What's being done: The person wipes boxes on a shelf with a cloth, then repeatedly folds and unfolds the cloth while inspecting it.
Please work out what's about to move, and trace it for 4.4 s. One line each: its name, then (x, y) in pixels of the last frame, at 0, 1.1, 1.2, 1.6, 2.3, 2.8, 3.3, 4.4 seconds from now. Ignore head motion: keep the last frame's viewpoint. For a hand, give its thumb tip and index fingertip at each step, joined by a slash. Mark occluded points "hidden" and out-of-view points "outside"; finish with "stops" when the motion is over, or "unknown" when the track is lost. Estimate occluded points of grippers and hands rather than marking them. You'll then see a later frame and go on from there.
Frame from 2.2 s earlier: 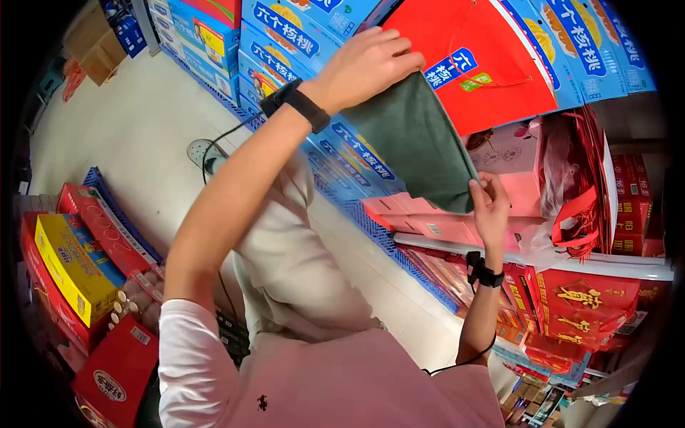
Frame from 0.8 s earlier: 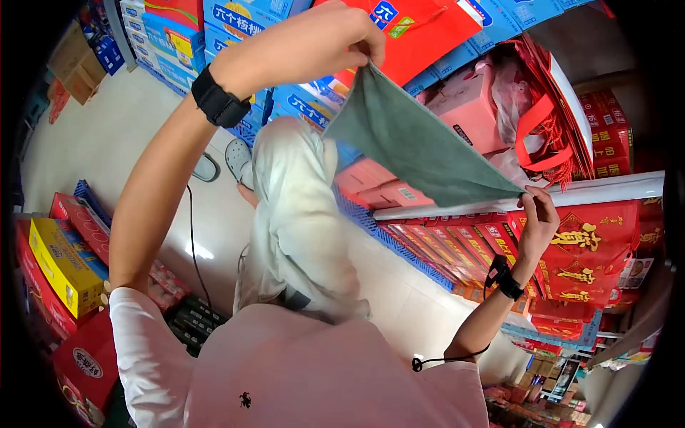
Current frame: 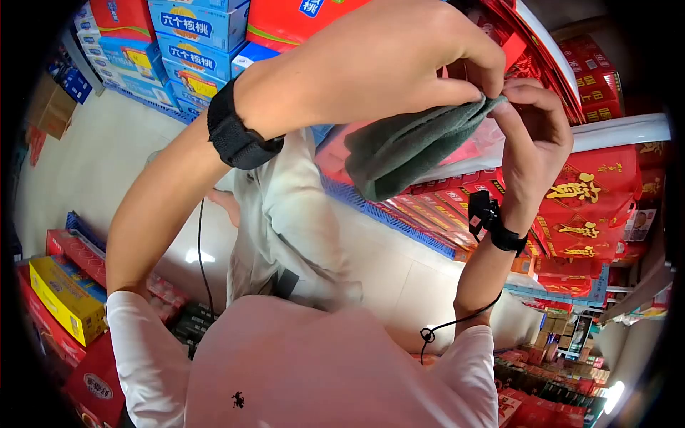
dark green cloth: (412, 144) (380, 123) (369, 121) (318, 77) (270, 82) (286, 88) (296, 84) (294, 78)
left hand: (469, 92)/(484, 86) (428, 69)/(441, 51) (426, 53)/(429, 43) (329, 36)/(331, 27) (251, 49)/(254, 36) (256, 59)/(258, 51) (262, 54)/(268, 51) (253, 101)/(258, 102)
right hand: (493, 104)/(509, 91) (427, 108)/(431, 94) (414, 101)/(419, 89) (332, 83)/(336, 70) (327, 105)/(326, 93) (352, 95)/(350, 85) (361, 80)/(360, 70) (340, 109)/(337, 102)

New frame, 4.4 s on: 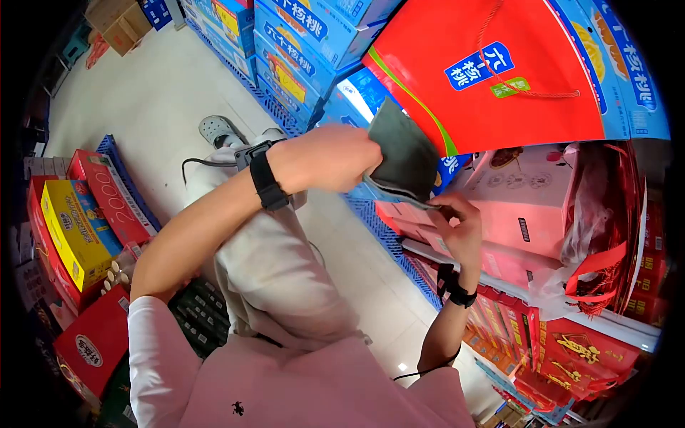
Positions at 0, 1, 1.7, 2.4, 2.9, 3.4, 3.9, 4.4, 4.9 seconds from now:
dark green cloth: (405, 156) (405, 156) (399, 155) (400, 154) (401, 158) (399, 165) (396, 190) (406, 203) (401, 208)
left hand: (350, 169)/(355, 170) (380, 116)/(381, 113) (371, 145)/(343, 136) (379, 153)/(368, 151) (379, 151)/(369, 153) (386, 143)/(379, 149) (395, 168)/(391, 166) (388, 188)/(388, 190) (393, 195)/(407, 198)
right hand: (434, 209)/(436, 201) (444, 158)/(448, 155) (450, 194)/(446, 192) (426, 190)/(403, 184) (418, 196)/(416, 192) (418, 203)/(417, 203) (421, 207)/(417, 198) (428, 217)/(432, 209) (420, 239)/(423, 213)

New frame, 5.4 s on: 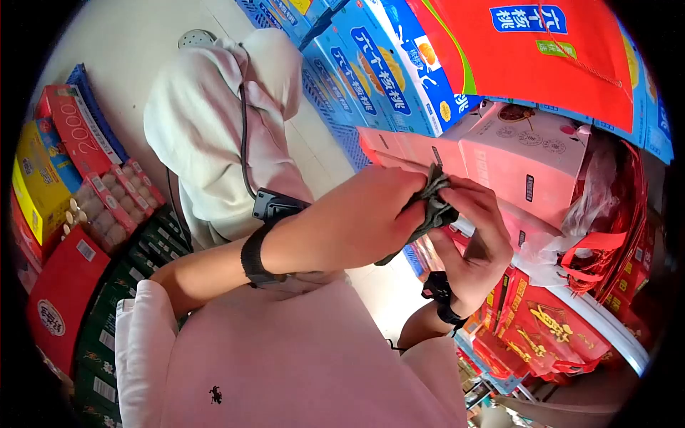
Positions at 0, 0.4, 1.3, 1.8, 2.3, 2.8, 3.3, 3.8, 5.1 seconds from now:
dark green cloth: (432, 205) (428, 193) (445, 187) (474, 113) (444, 90) (440, 90) (438, 88) (436, 96) (446, 83)
left hand: (423, 207)/(418, 205) (416, 196)/(416, 189) (427, 196)/(425, 169) (473, 81)/(476, 76) (417, 79)/(425, 74) (420, 81)/(427, 73) (416, 75)/(422, 70) (430, 67)/(429, 62) (422, 108)/(436, 107)
right hand: (427, 229)/(446, 195) (445, 199)/(453, 186) (453, 206)/(469, 159) (489, 128)/(498, 110) (437, 122)/(446, 105) (448, 123)/(457, 112) (448, 121)/(450, 113) (459, 117)/(455, 114) (460, 128)/(464, 94)

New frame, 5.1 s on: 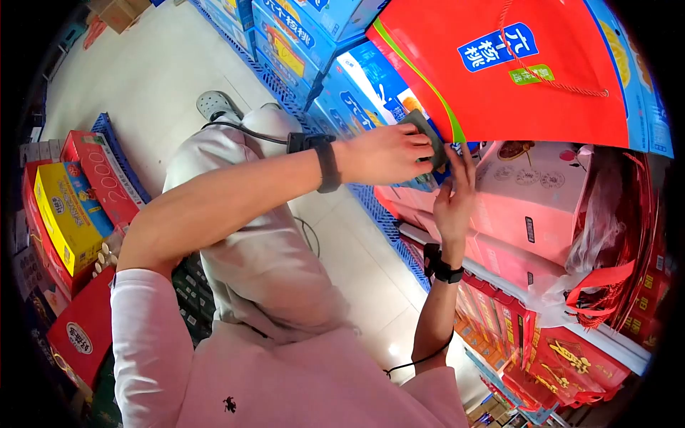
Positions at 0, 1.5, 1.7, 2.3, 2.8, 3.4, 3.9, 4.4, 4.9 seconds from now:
dark green cloth: (430, 137) (414, 160) (413, 161) (410, 157) (409, 153) (415, 159) (454, 288) (454, 259) (368, 255)
left hand: (410, 168)/(423, 164) (424, 139)/(423, 133) (420, 145)/(421, 134) (398, 136)/(411, 137) (392, 127)/(407, 125) (415, 119)/(417, 117) (420, 312)/(430, 264) outside (312, 336)/(314, 314)
right hand: (451, 180)/(449, 146) (425, 173)/(435, 161) (433, 170)/(437, 162) (407, 182)/(427, 153) (412, 185)/(435, 151) (436, 166)/(437, 156) (493, 286)/(478, 255) (468, 301)/(480, 272) (382, 265)/(389, 241)

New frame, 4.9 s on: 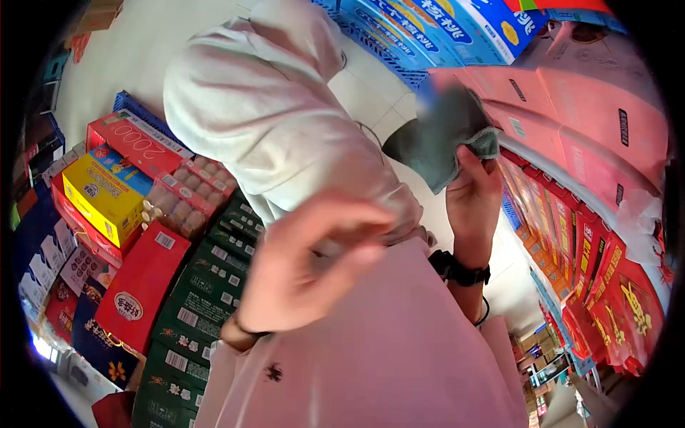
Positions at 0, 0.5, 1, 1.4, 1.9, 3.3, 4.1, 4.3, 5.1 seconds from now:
dark green cloth: (444, 137) (465, 138) (442, 126) (437, 123) (430, 123) (460, 119) (481, 69) (501, 85) (479, 94)
left hand: (376, 251)/(378, 217) (443, 166)/(439, 141) (402, 106)/(407, 100) (401, 107)/(401, 87) (402, 132)/(391, 115) (343, 119)/(366, 90) (289, 34)/(281, 12) (293, 56)/(298, 33) (286, 62)/(288, 43)
right hand: (464, 149)/(468, 120) (480, 160)/(474, 130) (503, 159)/(495, 133) (505, 152)/(498, 128) (489, 149)/(491, 129) (568, 193)/(580, 165) (591, 174)/(597, 154) (598, 179)/(602, 159) (604, 181)/(612, 167)

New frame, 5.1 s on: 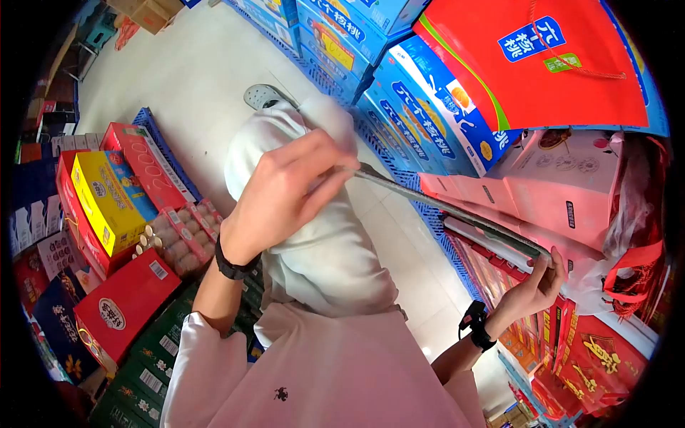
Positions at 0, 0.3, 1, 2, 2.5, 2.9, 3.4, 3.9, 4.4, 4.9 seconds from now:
dark green cloth: (449, 210) (437, 201) hidden (458, 213) (470, 213) (453, 185) (460, 195) (508, 178) (500, 195) (475, 114)
left hand: (343, 177)/(348, 166) (333, 148)/(334, 138) unknown

